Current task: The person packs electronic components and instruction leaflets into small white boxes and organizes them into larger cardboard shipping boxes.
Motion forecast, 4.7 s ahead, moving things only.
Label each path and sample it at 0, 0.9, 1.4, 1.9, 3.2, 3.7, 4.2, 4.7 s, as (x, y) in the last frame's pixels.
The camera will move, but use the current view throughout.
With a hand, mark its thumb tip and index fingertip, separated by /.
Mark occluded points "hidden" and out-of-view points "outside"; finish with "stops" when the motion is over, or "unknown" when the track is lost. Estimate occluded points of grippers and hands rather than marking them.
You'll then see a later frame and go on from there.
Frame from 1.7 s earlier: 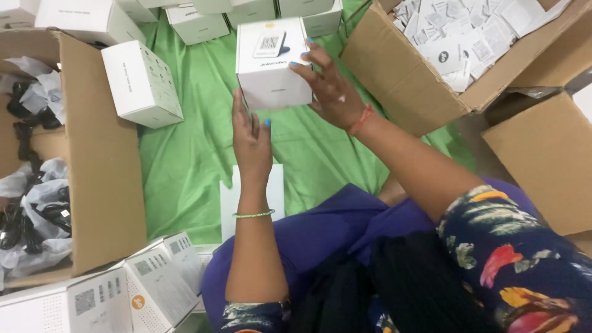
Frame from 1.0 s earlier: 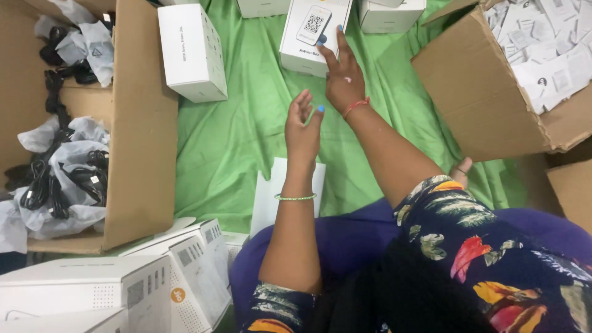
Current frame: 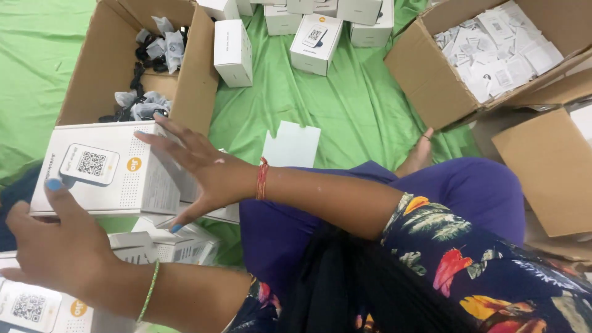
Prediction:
white Jio product box: (106, 171) (349, 93) (332, 113) (335, 101) (350, 121) (360, 113) (351, 110) (344, 127)
folded white cardboard insert with round hole: hidden hidden hidden hidden (351, 123) (365, 101) (353, 96) (342, 127)
white cardboard tray insert with slot: hidden hidden hidden hidden hidden (368, 131) (350, 134) (348, 150)
left hand: (42, 197)/(28, 210) (330, 111)/(319, 100) (315, 112)/(307, 111) (315, 109)/(312, 104) (334, 137)/(329, 117) (353, 132)/(332, 98) (337, 95)/(334, 94) (317, 86)/(299, 77)
right hand: (174, 229)/(142, 133) (379, 82)/(377, 56) (360, 110)/(350, 93) (347, 115)/(331, 96) (376, 102)/(373, 101) (392, 75)/(390, 38) (350, 125)/(350, 117) (352, 126)/(342, 111)

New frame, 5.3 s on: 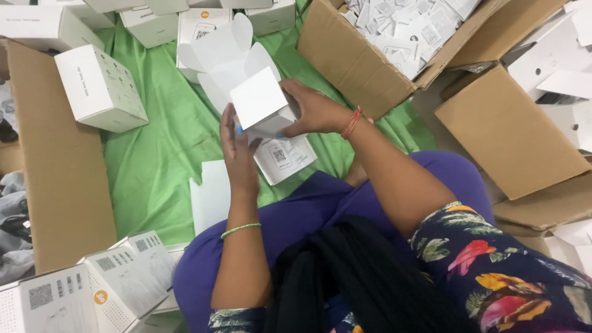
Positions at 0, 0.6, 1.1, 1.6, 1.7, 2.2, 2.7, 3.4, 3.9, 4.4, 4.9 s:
folded white cardboard insert with round hole: (260, 100) (285, 86) outside outside outside hidden hidden hidden hidden hidden hidden
white cardboard tray insert with slot: (268, 128) (252, 127) (272, 115) (282, 115) (306, 111) outside outside hidden hidden hidden hidden
left hand: (242, 127)/(229, 106) (228, 125)/(240, 105) (249, 117)/(254, 95) (262, 121)/(265, 99) (282, 114)/(289, 95) (584, 41)/(569, 45) (590, 179)/(579, 157) (284, 115)/(277, 103) (245, 120)/(242, 113) (269, 132)/(261, 121) (284, 143)/(266, 126)
right hand: (282, 135)/(278, 87) (300, 125)/(299, 61) (568, 68)/outside (487, 33)/(512, 16) (441, 62)/(465, 22) (563, 110)/outside outside (366, 166)/(356, 119) (297, 164)/(268, 141) (291, 157)/(276, 143) (287, 156)/(283, 152)

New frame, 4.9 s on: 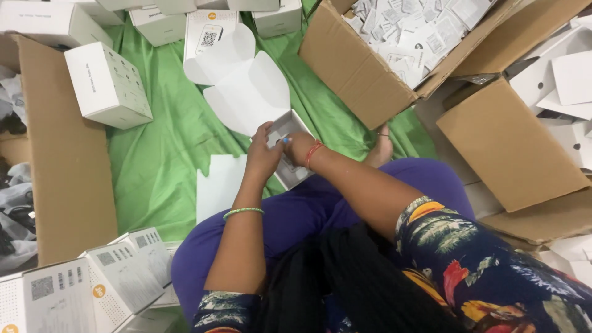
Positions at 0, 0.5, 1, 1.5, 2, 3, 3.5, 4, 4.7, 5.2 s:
white Jio product box: (289, 148) (337, 145) (337, 145) (297, 156) (291, 135) (298, 116) (297, 116) (293, 109) (295, 110) (229, 29)
white instruction leaflet: (290, 162) (357, 73) (431, 52) (439, 51) stops
left hand: (287, 139)/(269, 122) (343, 92)/(304, 56) (384, 66)/(380, 28) (228, 119)/(221, 114) (250, 130)/(228, 106) (255, 125)/(261, 127) (265, 121)/(269, 132) (268, 126)/(264, 114) (284, 135)/(266, 104) (251, 110)/(207, 88)
right hand: (290, 152)/(286, 148) (346, 77)/(354, 54) (409, 44)/outside (280, 119)/(280, 87) (308, 107)/(294, 76) (324, 85)/(318, 100) (331, 107)/(316, 91) (325, 115)/(314, 84) (316, 128)/(296, 94) (265, 65)/(237, 45)

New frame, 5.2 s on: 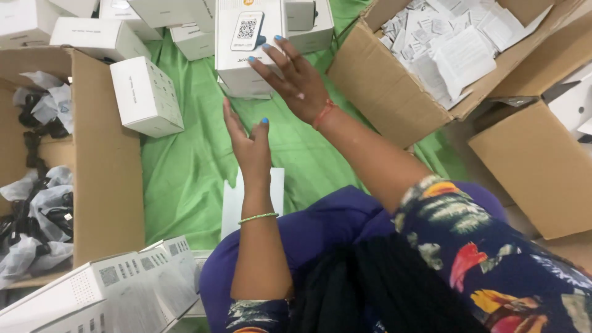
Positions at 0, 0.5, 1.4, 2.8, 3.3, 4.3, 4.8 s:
white Jio product box: (250, 44) (238, 44) (228, 45) stops
white Jio product box: (83, 298) (83, 298) outside (296, 119) (306, 121) (310, 127) (298, 136)
left hand: (264, 122)/(224, 98) (219, 107)/(204, 100) outside (257, 121)/(262, 115) (326, 160)/(307, 124) (303, 136)/(290, 122) (261, 123)/(256, 113)
right hand: (281, 80)/(256, 59) (235, 116)/(215, 71) outside/(49, 286) (328, 115)/(326, 112) (327, 123)/(330, 130) (334, 147)/(323, 135) (329, 176)/(315, 170)

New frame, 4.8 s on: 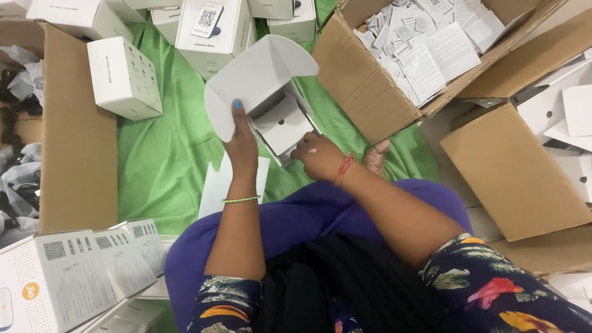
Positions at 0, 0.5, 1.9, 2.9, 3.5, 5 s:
white Jio product box: (280, 122) (285, 138) (295, 154) (305, 142) stops
folded white cardboard insert with round hole: (281, 125) (281, 142) (309, 87) (432, 29) outside outside
white cardboard tray insert with slot: (292, 155) (289, 168) hidden (290, 119) (299, 120) (510, 158)
left hand: (241, 103)/(237, 95) (250, 114)/(229, 97) (277, 125)/(269, 106) (257, 111)/(280, 95) (284, 113)/(291, 93) (494, 191)/(502, 161)
right hand: (309, 163)/(295, 156) (294, 150)/(282, 132) (309, 127)/(327, 79) (387, 71)/outside outside outside

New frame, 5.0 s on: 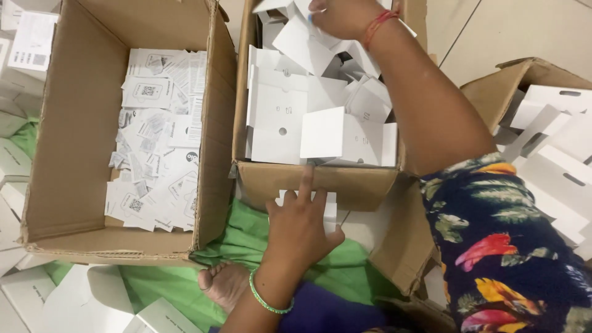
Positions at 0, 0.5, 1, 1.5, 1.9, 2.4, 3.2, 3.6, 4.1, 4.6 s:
white Jio product box: (165, 320) (165, 320) (165, 320) (165, 320) (165, 320) (165, 320) (165, 320) (165, 320) (165, 320) outside
folded white cardboard insert with round hole: (338, 19) (341, 7) outside outside outside outside outside outside hidden hidden
white cardboard tray insert with slot: (310, 209) (303, 209) (305, 188) outside (501, 129) (525, 141) (561, 187) (561, 187) hidden hidden
left hand: (334, 232)/(319, 195) (327, 231)/(312, 196) (281, 190)/(289, 170) (458, 188)/(464, 169) (459, 228)/(443, 204) (460, 228)/(446, 192) (424, 195)/(408, 153) (200, 288)/(173, 258) outside outside/(145, 322)
right hand: (314, 15)/(316, 12) (340, 25)/outside (313, 137)/(304, 55) (484, 183)/(523, 125) (474, 155)/(503, 129) (472, 123)/(494, 79) (520, 110)/(551, 99) (237, 285)/(218, 268) (183, 332)/(160, 325) outside/(181, 332)

